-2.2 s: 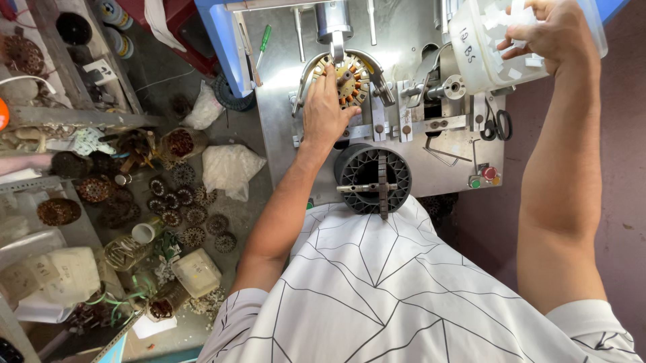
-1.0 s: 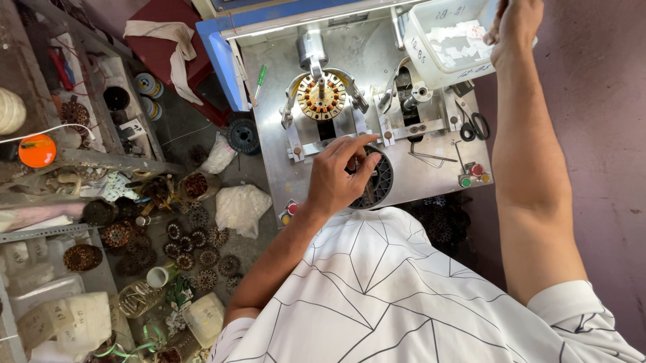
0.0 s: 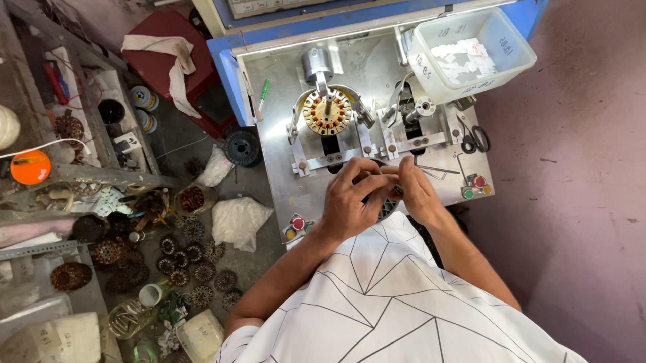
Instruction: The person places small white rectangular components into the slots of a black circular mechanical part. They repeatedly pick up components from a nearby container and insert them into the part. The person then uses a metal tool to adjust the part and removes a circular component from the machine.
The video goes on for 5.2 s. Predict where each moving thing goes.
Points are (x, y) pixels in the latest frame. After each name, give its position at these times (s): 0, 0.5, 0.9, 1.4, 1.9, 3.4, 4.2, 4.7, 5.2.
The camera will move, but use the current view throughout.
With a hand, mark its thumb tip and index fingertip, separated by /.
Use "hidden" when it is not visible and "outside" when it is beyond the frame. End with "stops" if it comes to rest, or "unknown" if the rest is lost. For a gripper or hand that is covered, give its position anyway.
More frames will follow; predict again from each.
small white insulation piece: hidden (361, 164) (370, 173) (372, 182) stops
left hand: (394, 185)/(393, 175) (355, 166)/(359, 159) (360, 174)/(363, 169) (368, 184)/(364, 179) (364, 180)/(366, 173) (378, 217)/(361, 154) (360, 186)/(359, 181) stops
right hand: (409, 157)/(379, 184) (400, 161)/(394, 182) (380, 177)/(381, 174) (377, 183)/(381, 179) (373, 186)/(376, 179) (379, 183)/(379, 172) (378, 188)/(380, 176) (379, 188)/(380, 184) (376, 186)/(377, 182)

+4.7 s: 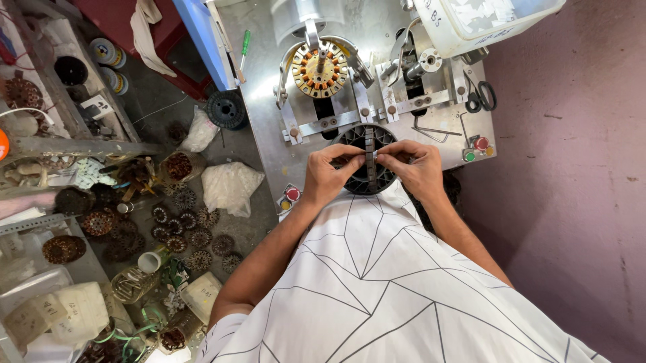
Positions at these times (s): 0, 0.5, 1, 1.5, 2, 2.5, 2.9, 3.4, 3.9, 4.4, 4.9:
dark slotted stator core on a metal shaft: (370, 158) (369, 158) (366, 157) (362, 155) (362, 160) (361, 167) (361, 167) (359, 165) (357, 162) (363, 158) (362, 154)
left hand: (363, 159)/(363, 151) (363, 158)/(362, 151) (359, 161)/(359, 153) (352, 161)/(351, 153) (362, 165)/(360, 149) (363, 148)/(361, 142) (361, 154)/(360, 149) (361, 161)/(361, 157) (371, 168)/(353, 128) (377, 191)/(363, 130) (352, 161)/(350, 145)
right hand: (381, 157)/(382, 152) (378, 156)/(379, 151) (375, 158)/(376, 151) (374, 157)/(374, 151) (400, 127)/(371, 129) (376, 166)/(377, 142) (377, 155)/(381, 146) (371, 162)/(374, 157) (374, 152)/(374, 138) (373, 155)/(371, 148) (377, 160)/(378, 145)

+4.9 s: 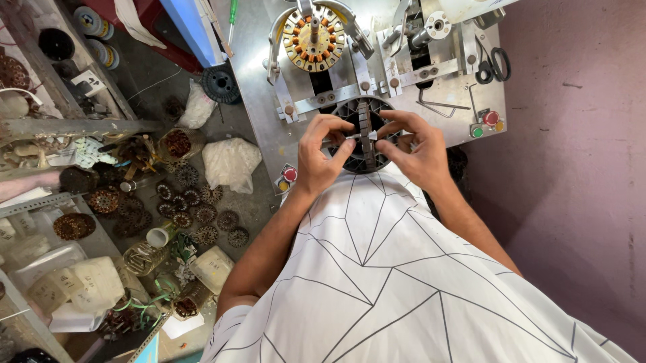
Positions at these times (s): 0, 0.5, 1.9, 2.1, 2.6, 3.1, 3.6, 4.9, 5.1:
dark slotted stator core on a metal shaft: (365, 135) (363, 137) (361, 156) (361, 156) (361, 156) (361, 156) (361, 156) (368, 137) (368, 135)
left hand: (355, 144)/(352, 125) (355, 143)/(356, 137) (355, 140)/(361, 129) (366, 141)/(367, 130) (363, 138)/(362, 133) (357, 140)/(362, 138) (370, 140)/(367, 133) (384, 171)/(366, 104) (385, 170)/(368, 105)
right hand: (381, 142)/(383, 125) (374, 140)/(375, 134) (377, 142)/(376, 132) (381, 141)/(385, 134) (379, 142)/(383, 134) (370, 152)/(376, 140) (386, 138)/(388, 134) (382, 132)/(381, 122) (383, 134)/(379, 127)

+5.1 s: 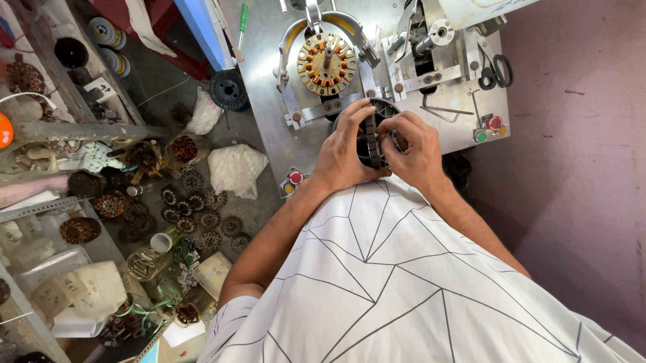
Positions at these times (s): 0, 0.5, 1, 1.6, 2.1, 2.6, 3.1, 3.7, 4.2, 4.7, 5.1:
dark slotted stator core on a metal shaft: (371, 137) (366, 136) (365, 139) (363, 139) (360, 138) (350, 135) (352, 137) (362, 137) (373, 136) stops
left hand: (388, 172)/(371, 107) (359, 139)/(357, 127) (358, 145)/(356, 141) (355, 147)/(352, 143) (352, 146)/(350, 143) (346, 142)/(345, 135) (345, 148)/(346, 143) (389, 166)/(391, 158) (376, 135)/(372, 123) (373, 139)/(371, 132) (369, 144)/(371, 135)
right hand: (386, 137)/(382, 129) (381, 138)/(382, 131) (376, 143)/(378, 137) (378, 144)/(378, 138) (377, 143)/(376, 136) (376, 143)/(373, 134) (379, 144)/(370, 139) (423, 108)/(373, 114) (397, 132)/(384, 133) (385, 137)/(388, 131) (381, 140)/(387, 131)

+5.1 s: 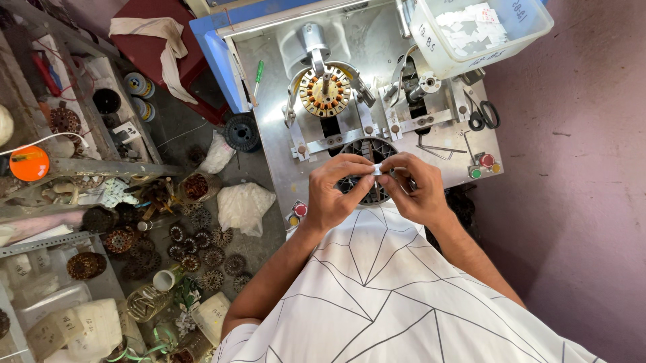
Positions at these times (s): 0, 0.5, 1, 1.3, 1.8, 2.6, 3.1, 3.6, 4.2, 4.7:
left hand: (370, 178)/(371, 170) (374, 177)/(371, 166) (387, 201)/(372, 141) (380, 200)/(369, 145) (359, 175)/(359, 169) (360, 178)/(358, 169) (388, 192)/(387, 187) (389, 197)/(387, 192) (372, 175)/(370, 171) (368, 183)/(368, 177)
right hand: (381, 175)/(386, 167) (383, 173)/(383, 160) (382, 167)/(381, 159) (379, 173)/(379, 161) (379, 174)/(380, 168) (399, 148)/(378, 162) (414, 138)/(376, 160) (410, 141)/(376, 164) (384, 177)/(386, 173) (380, 181)/(382, 175)

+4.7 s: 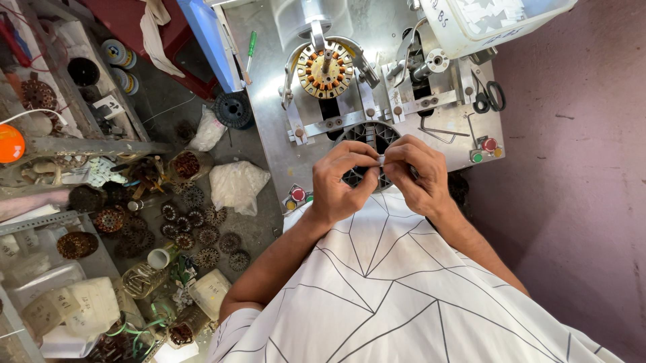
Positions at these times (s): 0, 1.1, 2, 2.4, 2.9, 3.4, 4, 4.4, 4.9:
dark slotted stator core on a metal shaft: (372, 151) (373, 156) (372, 152) (374, 151) hidden hidden (375, 166) stops
small white insulation piece: hidden hidden hidden hidden (386, 148) (390, 158) (374, 165) (381, 158) (383, 157)
left hand: (373, 167)/(373, 161) (389, 188)/(375, 125) (365, 156)/(366, 150) (365, 152)/(363, 143) (394, 165)/(394, 154) (386, 161)/(385, 154) (370, 151)/(367, 142) (378, 158)/(375, 154) (377, 165)/(375, 158)
right hand: (385, 164)/(388, 158) (385, 154)/(384, 147) (380, 155)/(383, 150) (390, 142)/(384, 143) (427, 117)/(386, 134) (416, 127)/(377, 141) (381, 165)/(382, 156) (384, 162)/(389, 157) (386, 163)/(390, 156)

